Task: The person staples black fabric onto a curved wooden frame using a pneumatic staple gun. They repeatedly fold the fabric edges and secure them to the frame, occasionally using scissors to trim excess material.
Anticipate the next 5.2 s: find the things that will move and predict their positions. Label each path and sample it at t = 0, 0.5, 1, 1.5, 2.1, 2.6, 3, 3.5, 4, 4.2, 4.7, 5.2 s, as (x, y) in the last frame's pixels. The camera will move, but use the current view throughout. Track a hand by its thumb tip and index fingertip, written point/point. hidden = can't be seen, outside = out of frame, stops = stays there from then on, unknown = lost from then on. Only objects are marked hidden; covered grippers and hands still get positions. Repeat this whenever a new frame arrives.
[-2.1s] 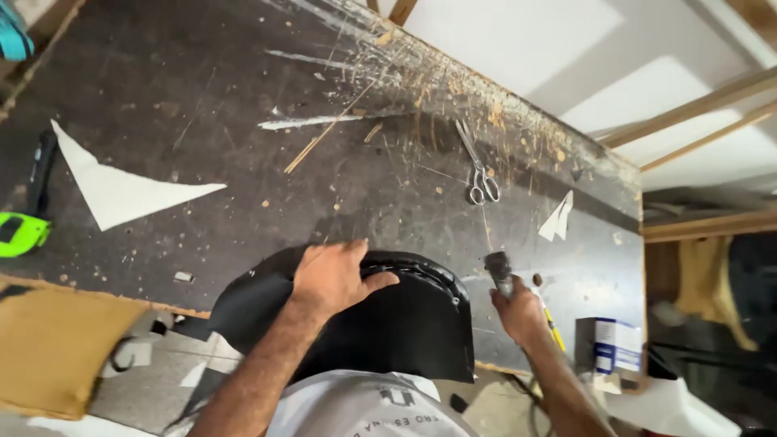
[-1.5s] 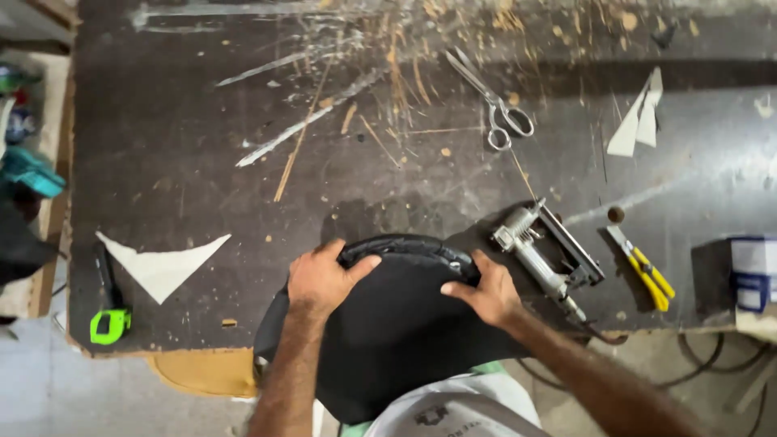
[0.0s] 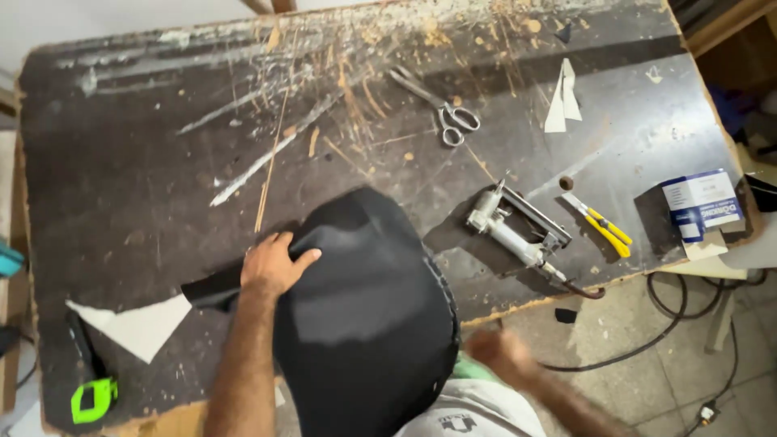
curved frame covered in black fabric: (364, 316) (367, 290) (382, 275) (367, 288) (354, 298) (352, 311) (350, 316) (344, 314) (342, 314) (337, 310) (335, 313) (335, 316)
metal scissors: (439, 107) (438, 107) (457, 178) (451, 275) (437, 259) (416, 249) (393, 234) (372, 228) (353, 227) (336, 231) (305, 244) (296, 252)
left hand: (318, 252)/(291, 236) (391, 213)/(351, 183) (348, 281)/(365, 275) (381, 206)/(374, 196) (401, 248)/(359, 226) (405, 252)/(348, 234) (406, 262)/(341, 238) (390, 253)/(330, 245) (320, 267)/(268, 264) (320, 269)/(261, 267) (313, 267)/(242, 291) (315, 268)/(243, 292)
right hand: (502, 335)/(468, 354) (453, 147)/(458, 125) (467, 223)/(471, 220) (462, 319)/(472, 294) (456, 299)/(468, 279) (441, 288)/(455, 264) (420, 267)/(436, 238) (410, 239)/(410, 221) (395, 236)/(395, 215) (380, 241)/(378, 215) (348, 256)/(347, 228) (336, 256)/(337, 234)

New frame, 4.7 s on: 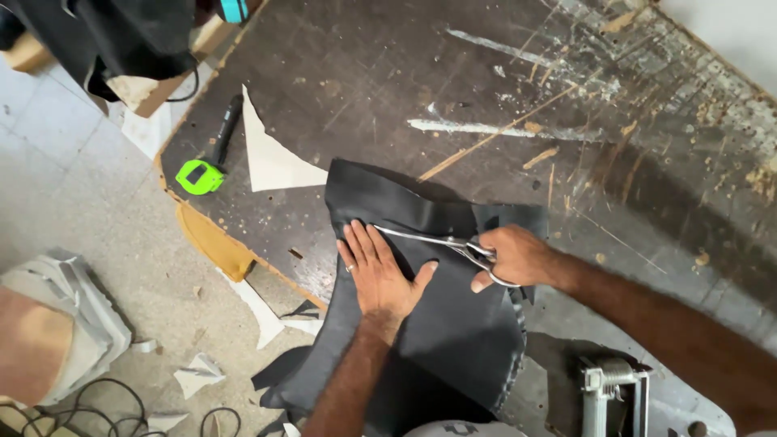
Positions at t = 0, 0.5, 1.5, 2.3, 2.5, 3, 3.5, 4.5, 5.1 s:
metal scissors: (452, 242) (440, 237) (417, 226) (426, 224) (398, 222) (373, 207) (476, 131) (501, 121) (501, 121)
strip of black fabric: (431, 211) (431, 211) (421, 200) (421, 197) (418, 195) (393, 182) (436, 194) stops
left hand: (438, 265)/(371, 225) (437, 266)/(370, 226) (436, 268)/(371, 225) (437, 267)/(375, 224) (437, 268)/(372, 225) (436, 265)/(374, 224) (439, 264)/(377, 224) (446, 258)/(442, 250) (447, 235)/(437, 234)
right hand: (471, 287)/(494, 262) (461, 274)/(480, 256) (436, 266)/(450, 236) (443, 264)/(457, 235) (423, 251)/(423, 225) (394, 228)/(401, 207) (503, 201)/(508, 166) (452, 254)/(460, 259) (450, 238)/(460, 242)

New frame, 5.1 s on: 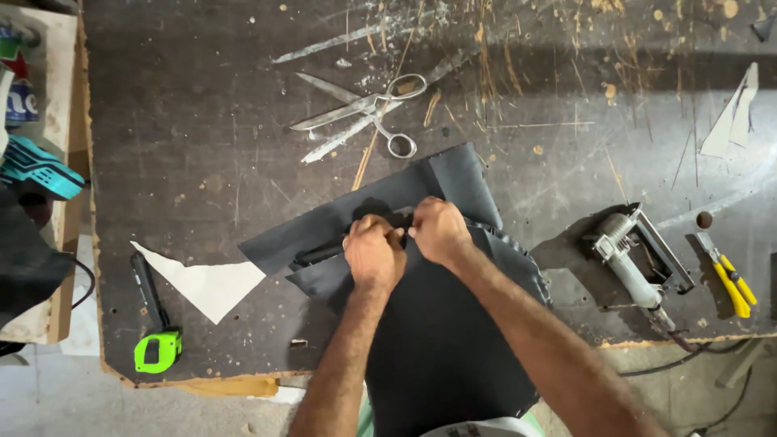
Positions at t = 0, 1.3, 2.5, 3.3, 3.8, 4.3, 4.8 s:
curved frame covered in black fabric: (447, 330) (621, 429) outside outside outside (696, 432) (720, 404)
pneumatic staple gun: (637, 259) (673, 272) (697, 392) outside (627, 296) (663, 297) (663, 297)
left hand: (400, 232)/(392, 237) outside/(601, 408) outside outside/(587, 436) outside/(574, 402) (648, 433)/(674, 356) (710, 349)/(719, 335)
right hand: (406, 230)/(416, 227) (636, 272)/(678, 250) outside outside (624, 311)/(619, 268) (745, 358)/(756, 335) (763, 336)/(710, 318)

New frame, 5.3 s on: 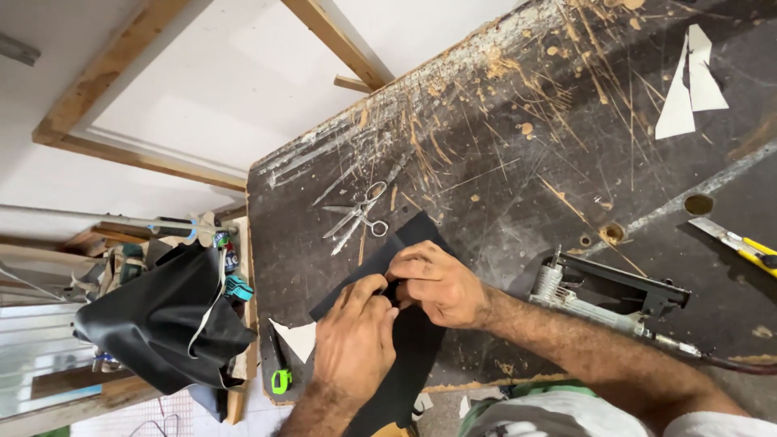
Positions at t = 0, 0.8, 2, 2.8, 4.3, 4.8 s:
curved frame covered in black fabric: (401, 340) (414, 339) (377, 351) (365, 357) (372, 345) (344, 371)
pneumatic staple gun: (603, 297) (603, 297) (517, 310) (439, 309) (541, 286) (530, 318)
left hand: (392, 309)/(384, 317) (404, 316)/(398, 319) (391, 285)/(389, 258) (373, 284)/(362, 259) (366, 266)/(365, 239) (344, 269)/(354, 268)
right hand: (410, 282)/(402, 293) (413, 288)/(419, 297) (532, 293)/(537, 318) (451, 301)/(466, 320) (542, 300)/(550, 290) (350, 327)/(350, 317)

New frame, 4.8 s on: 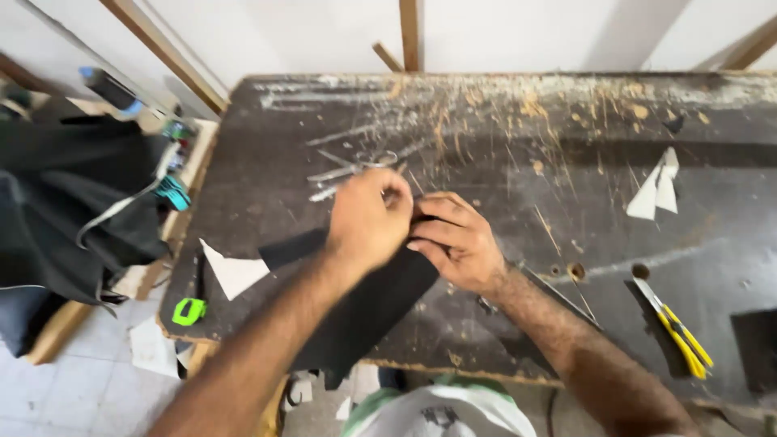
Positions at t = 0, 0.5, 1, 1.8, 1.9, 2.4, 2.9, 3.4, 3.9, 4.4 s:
curved frame covered in black fabric: (370, 289) (355, 293) (369, 292) (356, 297) (355, 302) (351, 302) (343, 306) (336, 304) (338, 307) (348, 304)
pneumatic staple gun: (546, 297) (546, 297) (546, 297) (532, 295) (526, 281) (479, 271) (460, 277) (453, 273) (440, 290) (436, 280)
left hand: (405, 194)/(411, 198) (399, 245)/(391, 246) (399, 254)/(380, 217) (413, 246)/(408, 225) (409, 248)/(400, 241) (401, 246)/(404, 227) (381, 222)/(392, 230) (377, 216)/(350, 236) (376, 213)/(359, 230) (384, 206)/(392, 222)
right hand: (411, 243)/(410, 235) (408, 232)/(408, 234) (406, 243)/(430, 205) (532, 314)/(542, 327) (523, 294)/(534, 318) (472, 293)/(498, 323) (453, 289)/(474, 317) (443, 283)/(450, 300) (429, 300)/(454, 343) (434, 306)/(461, 330)

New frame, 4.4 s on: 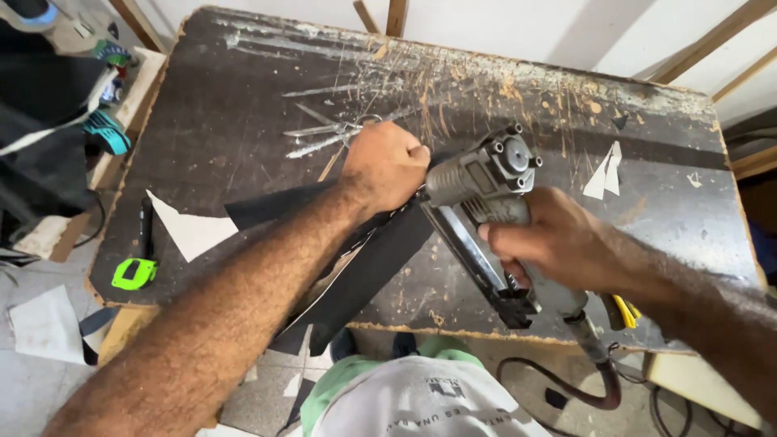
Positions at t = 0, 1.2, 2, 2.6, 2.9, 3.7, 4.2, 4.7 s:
curved frame covered in black fabric: (370, 252) (347, 263) (344, 284) (355, 245) (357, 247) (347, 256) (351, 258) (368, 262)
pneumatic staple gun: (495, 218) (479, 288) (479, 288) (479, 288) (494, 268) (496, 289) (499, 310) hidden
left hand: (419, 151)/(421, 170) (316, 282)/(286, 284) (292, 293)/(284, 320) (290, 288)/(284, 288) (316, 295)/(300, 287) (326, 307)/(301, 294) (303, 277)/(291, 269) (325, 259)/(317, 252)
right hand: (490, 244)/(516, 267) (329, 258)/(327, 239) (330, 248)/(340, 247) (452, 212)/(460, 203) (478, 288)/(483, 249) (505, 306)/(514, 331) (402, 251)/(403, 221) (351, 227)/(350, 228)

